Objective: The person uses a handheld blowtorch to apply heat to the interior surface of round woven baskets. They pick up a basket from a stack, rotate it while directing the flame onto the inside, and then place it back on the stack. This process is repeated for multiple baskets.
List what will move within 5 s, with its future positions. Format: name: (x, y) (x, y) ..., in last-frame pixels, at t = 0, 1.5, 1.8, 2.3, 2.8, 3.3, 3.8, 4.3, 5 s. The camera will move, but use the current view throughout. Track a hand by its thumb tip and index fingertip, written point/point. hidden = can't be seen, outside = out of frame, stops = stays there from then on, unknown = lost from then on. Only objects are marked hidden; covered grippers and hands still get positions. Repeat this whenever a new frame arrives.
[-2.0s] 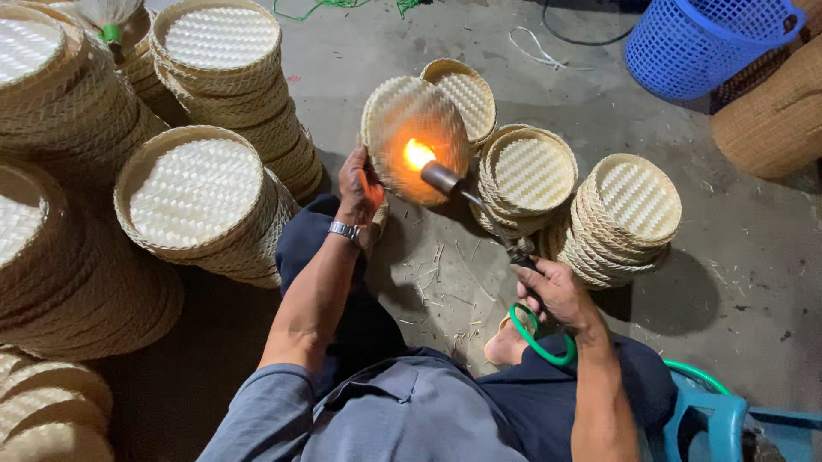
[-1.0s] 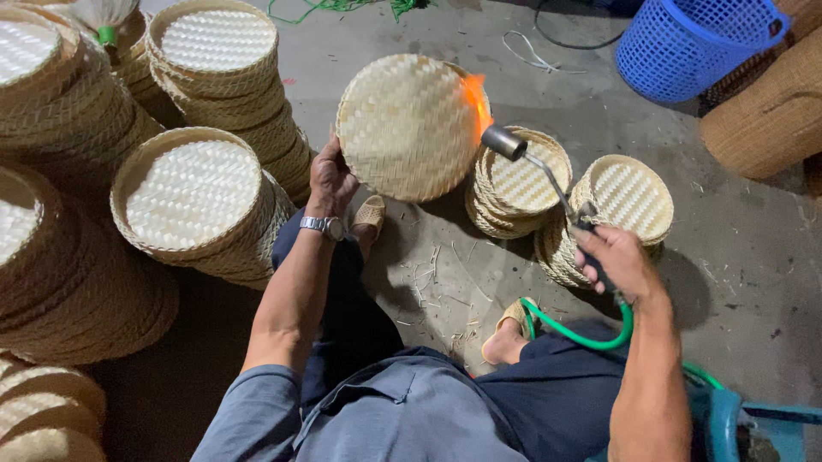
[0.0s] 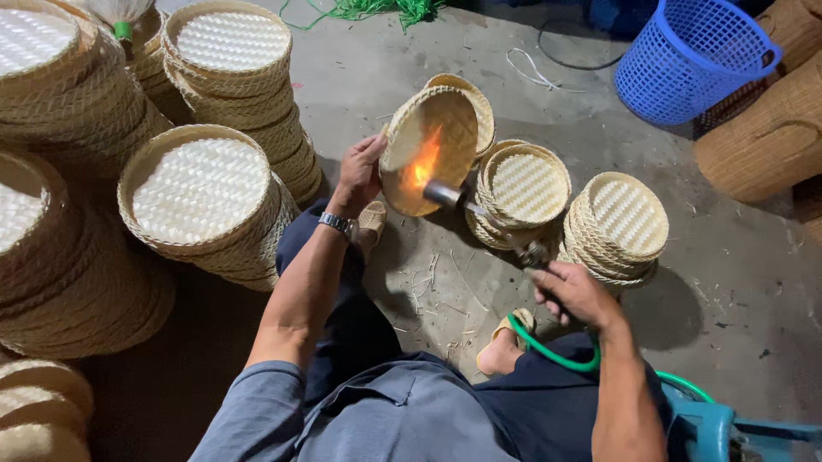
gas blowtorch with green hose: (495, 226) (546, 195) (545, 198) (569, 182) (615, 166) (601, 154) (586, 159) (535, 186) (523, 193)
round woven basket: (429, 150) (207, 131) (187, 180) (172, 190) stops
round woven basket: (473, 113) (473, 113) (473, 113) (473, 113) (473, 113) (447, 101) (439, 99) (408, 77) (423, 96)
left hand: (381, 138)/(393, 133) (262, 182)/(256, 174) (231, 228)/(232, 217) (245, 227)/(224, 198) (420, 157)/(421, 144) (431, 113)/(410, 95) (417, 103)/(409, 110) (380, 117)/(372, 119) (384, 141)/(382, 134)
right hand: (535, 275)/(539, 292) (554, 242)/(556, 258) (554, 243)/(557, 260) (570, 231)/(570, 243) (584, 215)/(585, 222) (581, 202)/(577, 212) (569, 208)/(566, 217) (540, 242)/(540, 253) (526, 240)/(530, 251)

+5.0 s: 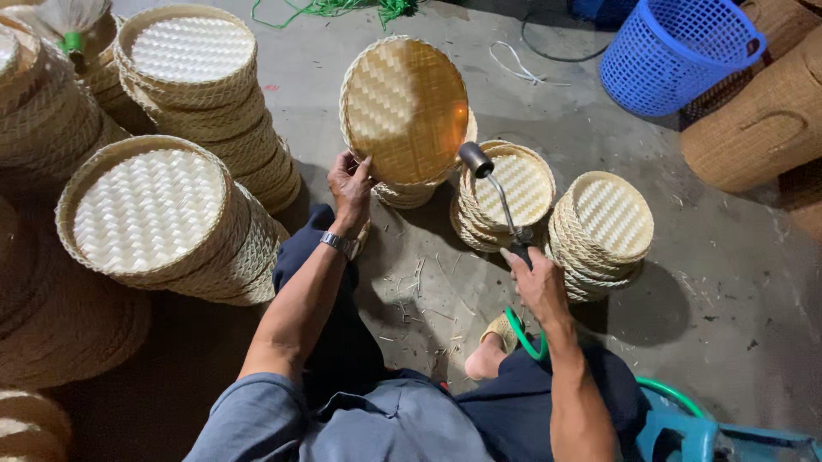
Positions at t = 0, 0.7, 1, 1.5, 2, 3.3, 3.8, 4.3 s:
gas blowtorch with green hose: (505, 208) (534, 202) (532, 196) (518, 188) (501, 224) (508, 200) (530, 229) (560, 206)
round woven basket: (405, 110) (424, 142) (425, 154) (423, 161) (419, 149) (412, 164) (405, 161) (433, 161)
left hand: (367, 155)/(364, 147) (375, 164)/(374, 155) (374, 168)/(374, 158) (376, 173)/(375, 165) (379, 169)/(378, 162) (367, 183)/(364, 170) (347, 167)/(349, 153) (394, 210)/(395, 205)
right hand: (507, 255)/(512, 266) (538, 244)/(542, 263) (539, 243)/(541, 259) (521, 230)/(524, 249) (505, 267)/(512, 286) (519, 259)/(521, 275) (546, 283)/(547, 302) (518, 254)/(526, 258)

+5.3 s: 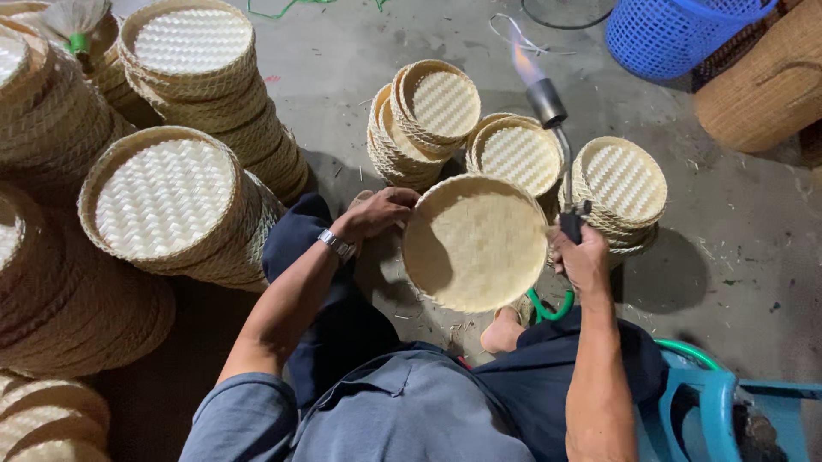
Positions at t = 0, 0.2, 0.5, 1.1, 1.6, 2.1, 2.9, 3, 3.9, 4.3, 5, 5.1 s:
gas blowtorch with green hose: (568, 169) (555, 182) (479, 221) (485, 219) (505, 209) (524, 191) (508, 208) (520, 186) (515, 192) (534, 203) (505, 211) (488, 204)
round woven basket: (475, 243) (458, 203) (426, 138) (386, 112) (400, 113) (401, 122) (404, 136) (405, 140) (400, 147) (360, 133) (417, 179) (417, 179)
left hand: (417, 217)/(427, 209) (403, 205)/(408, 199) (387, 174)/(386, 168) (356, 159)/(353, 153) (355, 154)/(355, 143) (348, 145)/(352, 140) (350, 144)/(348, 144) (351, 146)/(347, 147) (354, 136)/(362, 118) (374, 123)/(383, 118) (392, 165)/(401, 149) (388, 160)/(397, 149)
right hand: (548, 227)/(552, 229) (552, 235)/(548, 259) (501, 266)/(512, 280) (506, 265)/(514, 276) (520, 252)/(528, 266) (533, 235)/(541, 256) (522, 244)/(531, 265) (530, 227)/(538, 251) (531, 235)/(539, 262) (553, 254)/(550, 274) (519, 252)/(522, 276) (509, 250)/(511, 274)

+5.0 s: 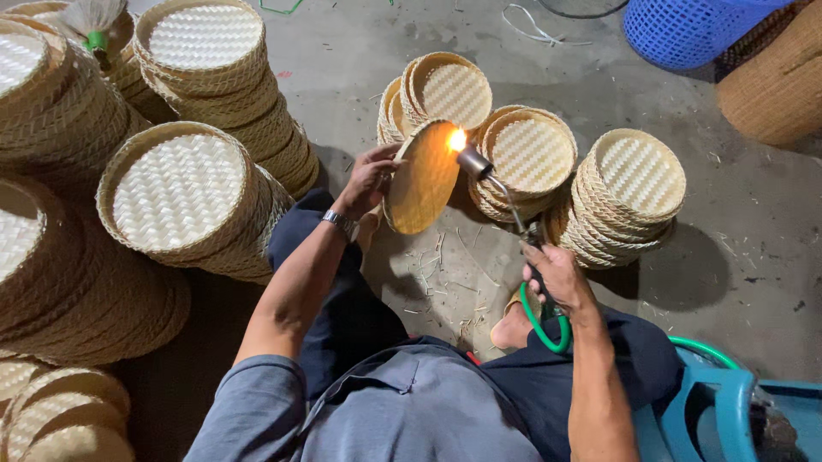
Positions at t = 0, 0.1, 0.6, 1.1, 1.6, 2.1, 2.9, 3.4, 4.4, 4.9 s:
gas blowtorch with green hose: (511, 207) (494, 200) (482, 194) (470, 216) (507, 210) (498, 215) (531, 158) (520, 162) (514, 177) (550, 171)
round woven basket: (423, 176) (422, 176) (429, 150) (402, 121) (393, 110) (404, 108) (415, 128) (416, 123) (174, 176) (161, 196)
left hand: (397, 162)/(406, 146) (393, 158)/(401, 146) (377, 153)/(384, 142) (357, 142)/(356, 128) (337, 136)/(338, 123) (335, 124)/(343, 110) (345, 125)/(357, 109) (351, 129)/(361, 114) (205, 223)/(211, 214) (218, 229)/(189, 202)
right hand: (526, 248)/(530, 272) (516, 246)/(518, 271) (505, 242)/(508, 267) (500, 262)/(509, 286) (525, 257)/(528, 282) (528, 264)/(535, 288) (551, 205)/(551, 235) (535, 213)/(531, 236) (529, 229)/(531, 246) (558, 217)/(556, 234)

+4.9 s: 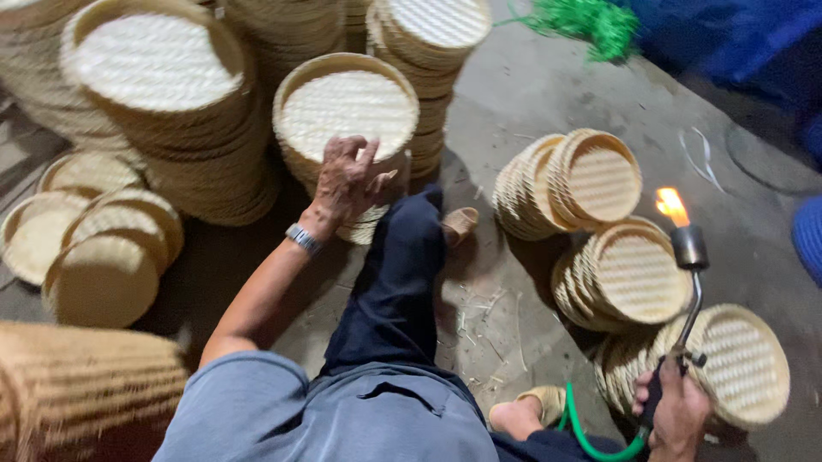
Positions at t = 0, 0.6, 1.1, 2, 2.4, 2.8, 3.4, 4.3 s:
gas blowtorch with green hose: (691, 314) (800, 326) (789, 305) (786, 326) (668, 291) (630, 278) (666, 279) (679, 291)
round woven basket: (642, 273) (642, 273) (642, 273) (647, 195) (608, 128) (588, 120) (595, 132) (595, 166)
left hand: (381, 176)/(379, 143) (577, 228)/(575, 213) (608, 262)/(593, 248) (589, 210)/(598, 205) (544, 169)/(542, 161) (531, 165)/(529, 154) (530, 174)/(530, 163) (525, 178)/(527, 172)
right hand: (670, 360)/(655, 373) (730, 351)/(727, 364) (731, 340)/(722, 347) (729, 357)/(713, 369) (637, 343)/(633, 360) (609, 333)/(610, 349) (633, 331)/(631, 343) (660, 332)/(656, 352)

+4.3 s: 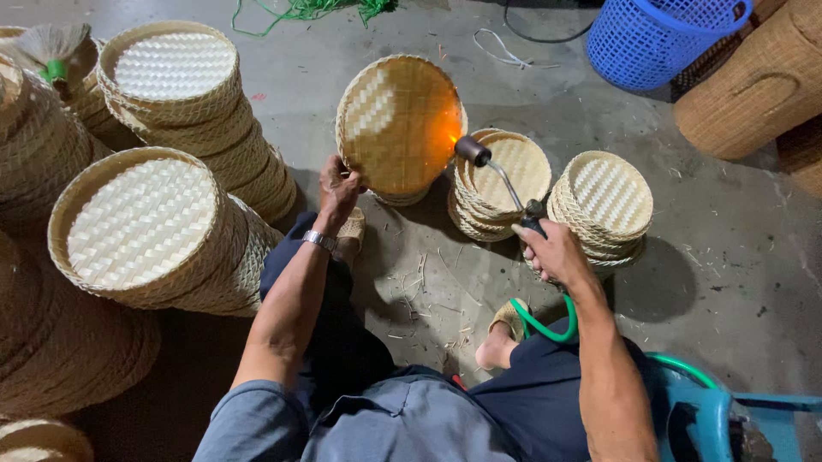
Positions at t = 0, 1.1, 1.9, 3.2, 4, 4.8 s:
gas blowtorch with green hose: (511, 189) (516, 165) (475, 168) (529, 192) (544, 198) (451, 224)
round woven basket: (401, 126) (407, 155) (404, 169) (436, 187) (460, 267) (418, 206)
left hand: (355, 170)/(354, 164) (358, 183)/(351, 177) (355, 183)/(355, 177) (409, 243)/(408, 235) (398, 237)/(409, 223) (374, 220)/(372, 212)
right hand: (518, 228)/(526, 244) (531, 208)/(535, 224) (503, 211)/(506, 223) (497, 238)/(504, 255) (527, 264)/(535, 260) (476, 275)/(482, 271)

